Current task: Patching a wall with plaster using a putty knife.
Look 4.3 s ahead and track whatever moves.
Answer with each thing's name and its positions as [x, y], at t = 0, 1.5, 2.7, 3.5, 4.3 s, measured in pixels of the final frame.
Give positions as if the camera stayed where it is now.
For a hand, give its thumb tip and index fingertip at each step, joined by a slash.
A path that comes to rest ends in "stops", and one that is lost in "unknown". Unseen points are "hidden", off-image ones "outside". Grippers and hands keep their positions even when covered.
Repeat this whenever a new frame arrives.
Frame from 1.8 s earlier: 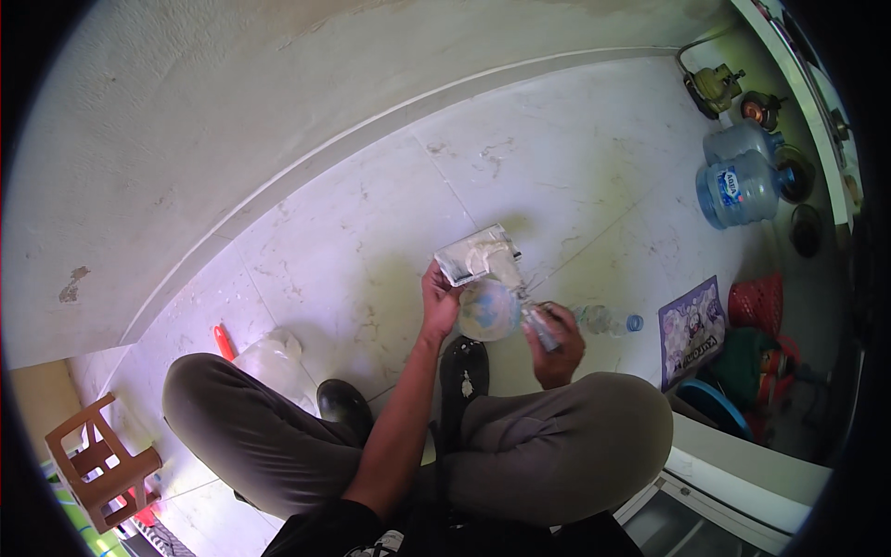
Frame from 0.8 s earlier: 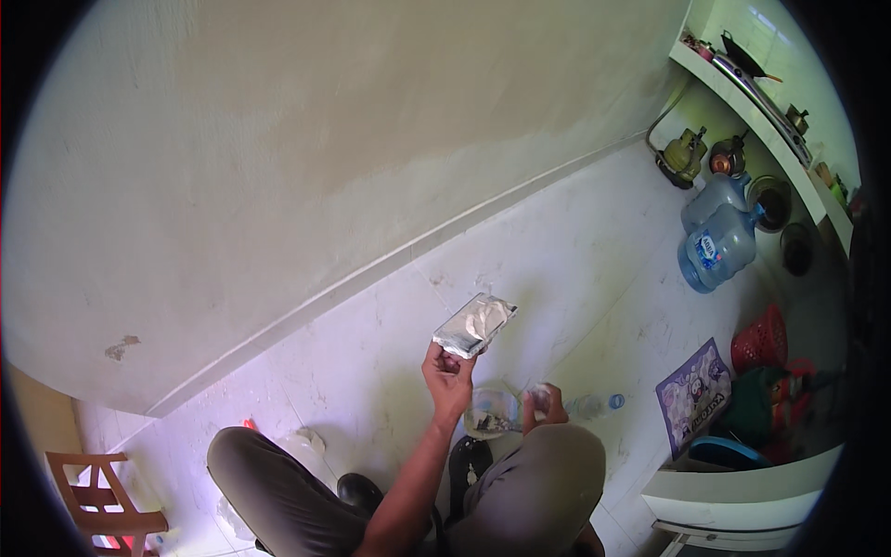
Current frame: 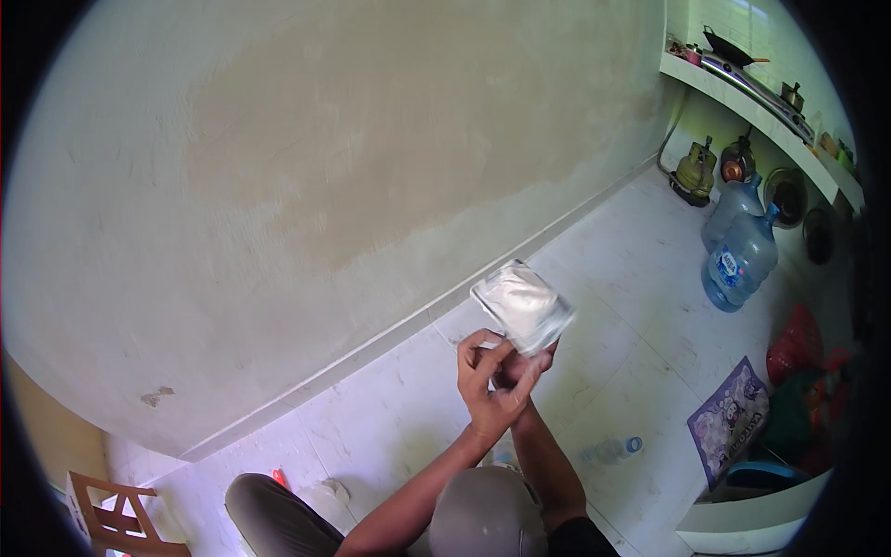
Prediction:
rectangular plastering trowel: [523, 306] [407, 262] [511, 213] [545, 200] [473, 238]
left hand: [529, 360]/[509, 336] [257, 464]/[199, 420] [270, 417]/[224, 379] [265, 418]/[224, 384] [242, 470]/[197, 420]
right hand: [514, 322]/[533, 300] [408, 272]/[415, 267] [511, 220]/[516, 216] [546, 200]/[548, 193] [475, 244]/[478, 236]

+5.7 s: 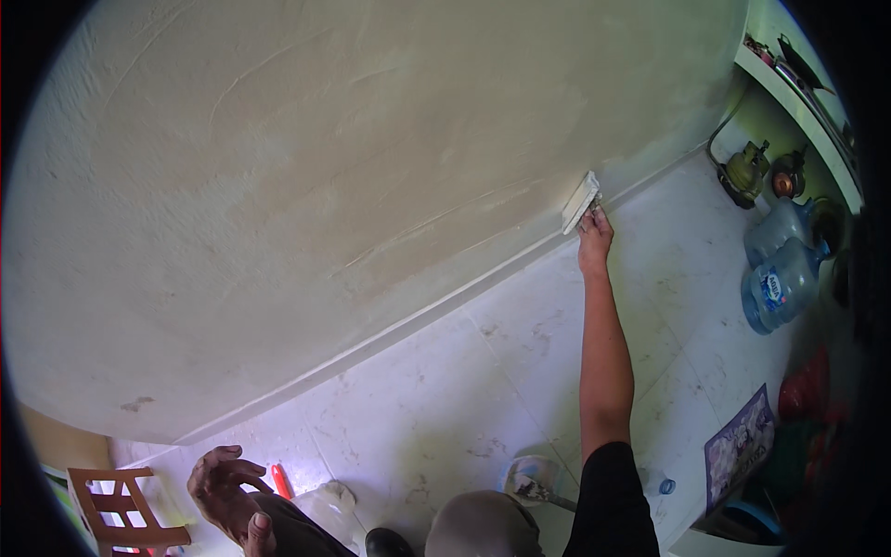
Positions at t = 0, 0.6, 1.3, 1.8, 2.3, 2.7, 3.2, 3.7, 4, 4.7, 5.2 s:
rectangular plastering trowel: [582, 202] [455, 256] [503, 216] [575, 193] [476, 222] [350, 324] [555, 182] [613, 199] [599, 169] [446, 228] [404, 285]
left hand: [261, 517]/[193, 445] [251, 552]/[185, 472] [257, 549]/[183, 480] [253, 550]/[188, 472] outside/[169, 490] [246, 540]/[189, 463] [260, 514]/[205, 442] [268, 501]/[219, 436] [249, 500]/[197, 436] outside/[190, 484] outside/[174, 499]
right hand: [586, 207]/[586, 198] [456, 273]/[468, 262] [519, 237]/[515, 218] [575, 199]/[578, 192] [479, 236]/[490, 223] [382, 327]/[377, 314] [566, 203]/[562, 185] [610, 202]/[613, 198] [602, 175]/[606, 165] [452, 244]/[469, 233] [420, 300]/[410, 285]

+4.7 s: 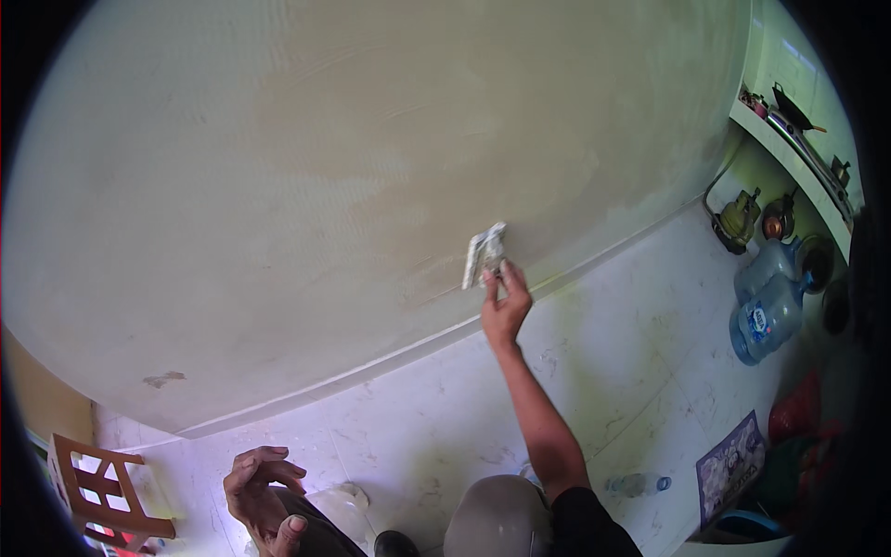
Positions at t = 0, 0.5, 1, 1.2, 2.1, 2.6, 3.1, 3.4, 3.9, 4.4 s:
rectangular plastering trowel: [483, 255] [447, 297] [455, 307] [516, 271] [457, 260] [493, 293] [447, 269] [369, 327] [433, 301] [573, 243]
left hand: [301, 522]/[245, 446] [284, 533]/[222, 461] [284, 531]/[223, 459] [284, 535]/[223, 463] [274, 535]/[214, 461] unknown
right hand: [487, 268]/[500, 260] [458, 311]/[453, 297] [474, 316]/[469, 302] [513, 281]/[520, 272] [469, 281]/[466, 264] [487, 300]/[490, 296] [449, 279]/[455, 272] [392, 333]/[391, 318] [449, 313]/[442, 300] [572, 246]/[577, 240]

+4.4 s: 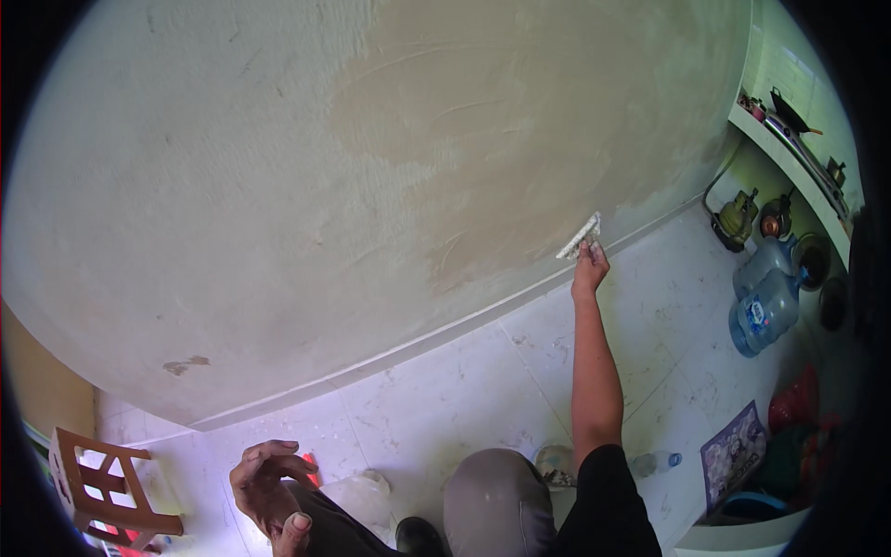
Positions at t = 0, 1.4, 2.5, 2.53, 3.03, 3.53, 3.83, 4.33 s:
rectangular plastering trowel: [581, 237] [554, 267] [551, 209] [550, 199] [476, 216] [516, 154] [376, 193] [476, 360]
left hand: [307, 520]/[251, 439] [319, 517]/[261, 438] [339, 508]/[287, 433] [340, 506]/[289, 432] [342, 516]/[288, 441] [341, 520]/[289, 446] [340, 524]/[290, 450] [450, 431]/[444, 411]
right hand: [580, 239]/[585, 234] [553, 269]/[556, 264] [552, 221]/[556, 213] [555, 211]/[561, 202] [499, 229]/[484, 216] [522, 159]/[534, 152] [388, 216]/[399, 196] [493, 370]/[474, 357]

